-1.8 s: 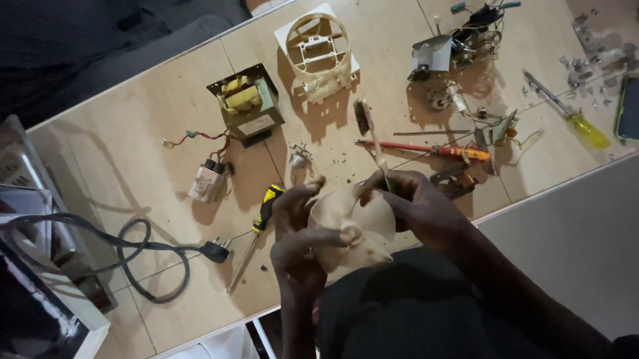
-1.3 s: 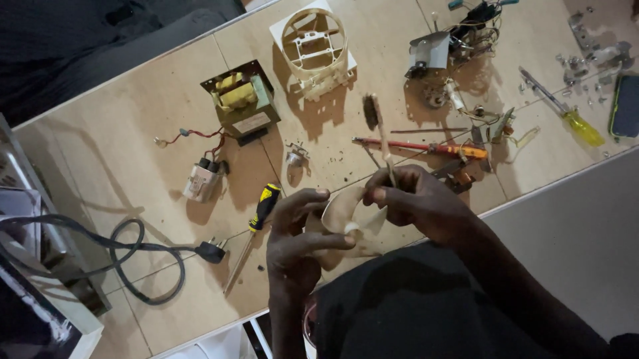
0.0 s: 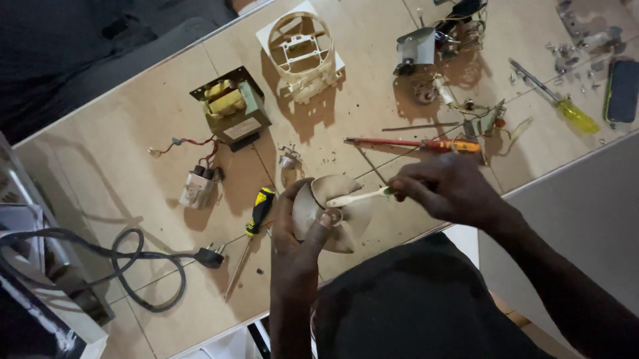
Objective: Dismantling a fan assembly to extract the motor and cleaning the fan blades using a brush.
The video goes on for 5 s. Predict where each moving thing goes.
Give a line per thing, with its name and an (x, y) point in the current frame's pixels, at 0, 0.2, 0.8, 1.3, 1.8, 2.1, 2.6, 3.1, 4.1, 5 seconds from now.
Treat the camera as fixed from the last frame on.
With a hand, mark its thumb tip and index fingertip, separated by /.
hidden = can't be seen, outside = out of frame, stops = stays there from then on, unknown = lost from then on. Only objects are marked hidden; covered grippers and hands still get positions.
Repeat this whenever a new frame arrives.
white plastic fan blade: (332, 213) (333, 212) (323, 211) (348, 210) (346, 215) (314, 211) (314, 216) (294, 214) (309, 201) (308, 191)
white and green toothbrush: (365, 196) (355, 191) (410, 162) (380, 189) (358, 185) (370, 186) (358, 186) (393, 146) (359, 166) (343, 177)
left hand: (329, 214)/(313, 182) (327, 211)/(308, 179) (313, 214)/(300, 179) (345, 214)/(332, 181) (333, 211)/(317, 181) (307, 214)/(292, 187) (311, 213)/(290, 185) (301, 214)/(276, 192) (307, 202)/(303, 191) (310, 195)/(305, 188)
right hand: (396, 182)/(396, 196) (381, 184)/(386, 202) (426, 157)/(423, 175) (397, 181)/(405, 201) (379, 175)/(398, 203) (389, 182)/(392, 199) (381, 173)/(381, 184) (406, 143)/(400, 161) (380, 182)/(373, 178) (360, 192)/(369, 206)

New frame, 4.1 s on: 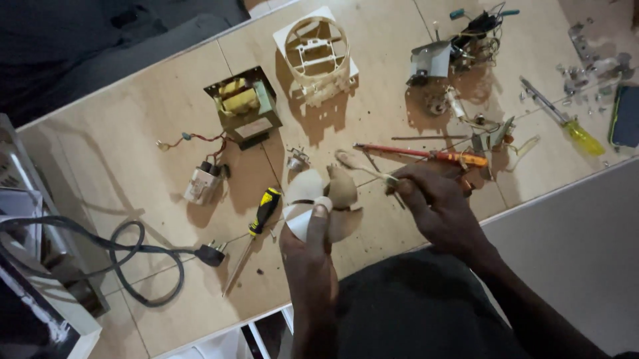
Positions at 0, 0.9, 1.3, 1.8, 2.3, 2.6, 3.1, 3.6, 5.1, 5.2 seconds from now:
white plastic fan blade: (321, 203) (322, 193) (326, 199) (321, 208) (333, 209) (328, 212) (320, 209) (346, 211) (311, 206) (326, 206)
white and green toothbrush: (373, 172) (355, 181) (360, 190) (354, 205) (354, 186) (349, 191) (372, 185) (361, 170) (374, 202) (368, 199)
left hand: (321, 204)/(315, 193) (325, 198)/(318, 190) (326, 201)/(323, 195) (327, 202)/(324, 203) (335, 207)/(332, 196) (331, 211)/(327, 208) (320, 213)/(310, 200) (352, 214)/(337, 212) (308, 215)/(302, 195) (325, 211)/(318, 192)
right hand: (395, 189)/(387, 184) (373, 198)/(380, 212) (377, 206)/(381, 220) (370, 215)/(378, 229) (375, 202)/(379, 216) (372, 210)/(373, 218) (395, 206)/(377, 187) (387, 197)/(368, 170) (401, 214)/(393, 203) (390, 212)/(382, 201)

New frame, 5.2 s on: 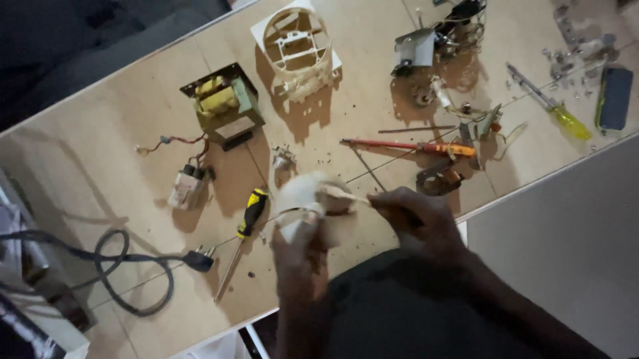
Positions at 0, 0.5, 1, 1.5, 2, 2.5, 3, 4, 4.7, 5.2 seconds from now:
white plastic fan blade: (313, 205) (294, 203) (313, 216) (288, 200) (295, 198) (279, 197) (271, 195) (299, 209) (338, 212) (312, 211)
white and green toothbrush: (354, 197) (348, 193) (342, 187) (349, 196) (355, 209) (361, 195) (377, 185) (375, 134) (369, 144) (378, 184)
left hand: (311, 211)/(304, 191) (297, 210)/(285, 187) (308, 217)/(298, 199) (297, 215)/(277, 196) (293, 205)/(293, 180) (268, 206)/(272, 194) (264, 209)/(258, 185) (298, 216)/(283, 193) (282, 256)/(295, 189) (302, 211)/(293, 191)
right hand: (378, 210)/(369, 199) (371, 217)/(361, 207) (369, 210)/(362, 198) (371, 213)/(362, 202) (381, 220)/(371, 207) (389, 213)/(380, 200) (402, 204)/(396, 192) (397, 152)/(388, 144) (366, 183)/(371, 198) (400, 202)/(390, 177)

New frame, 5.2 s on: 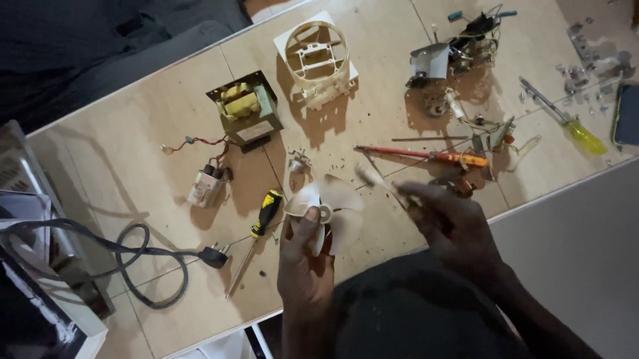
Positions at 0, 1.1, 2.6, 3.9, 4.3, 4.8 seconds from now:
white plastic fan blade: (323, 213) (319, 215) (302, 221) (335, 232) (339, 237) (342, 234)
white and green toothbrush: (387, 188) (371, 202) (362, 216) (404, 218) stops
thin metal strip: (375, 168) (375, 168) (375, 168) (371, 204) (372, 201) (395, 203)
left hand: (314, 213)/(305, 194) (311, 215)/(307, 205) (295, 222)/(293, 202) (327, 219)/(323, 202) (334, 222)/(335, 199) (335, 221)/(334, 199)
right hand: (408, 206)/(399, 182) (399, 236)/(384, 206) (384, 220)/(385, 214) (388, 194)/(375, 196) (389, 194)/(378, 198) (395, 205)/(397, 198)

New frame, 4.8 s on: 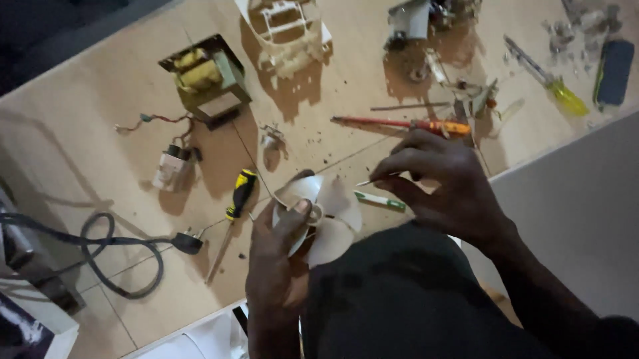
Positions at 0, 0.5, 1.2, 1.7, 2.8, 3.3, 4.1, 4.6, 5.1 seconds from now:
thin metal strip: (365, 182) (351, 180) (347, 181) hidden (348, 174) (344, 181) hidden hidden (354, 197)
left hand: (307, 204)/(308, 180) (315, 208)/(314, 182) (310, 205)/(307, 180) (311, 206)/(310, 177) (309, 200)/(309, 186) (307, 197)/(307, 178) (309, 201)/(306, 180) (302, 203)/(302, 183) (292, 204)/(290, 186)
right hand: (371, 184)/(373, 176) (365, 173)/(362, 176) (356, 171)/(354, 174) (360, 173)/(358, 174) (367, 169)/(364, 170) (366, 168)/(358, 167) (353, 176)/(349, 181) (364, 173)/(354, 178) (372, 176)/(365, 181)

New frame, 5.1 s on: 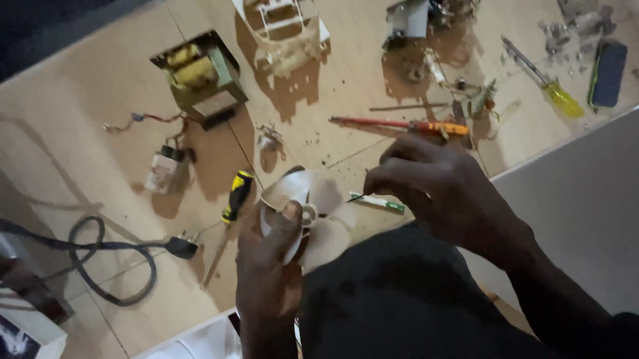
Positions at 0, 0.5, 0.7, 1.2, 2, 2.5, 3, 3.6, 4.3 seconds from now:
white plastic fan blade: (308, 216) (307, 218) (306, 217) (312, 215) (305, 216) (307, 222) (307, 221) (301, 223) (305, 229)
thin metal strip: (356, 197) (341, 176) (350, 167) (372, 145) (337, 177) (340, 188) (339, 173) (349, 195) hidden
left hand: (292, 204)/(288, 186) (293, 205)/(288, 170) (295, 207)/(289, 167) (309, 214)/(302, 175) (298, 211)/(304, 189) (297, 209)/(302, 189) (295, 209)/(302, 193) (285, 208)/(285, 182) (295, 218)/(304, 187)
right hand: (374, 176)/(367, 181) (357, 170)/(354, 170) (352, 181)/(347, 183) (394, 148)/(391, 143) (364, 170)/(361, 173) (363, 167)/(354, 172) (362, 164)/(355, 170) (370, 183)/(359, 185) (372, 163)/(360, 160)

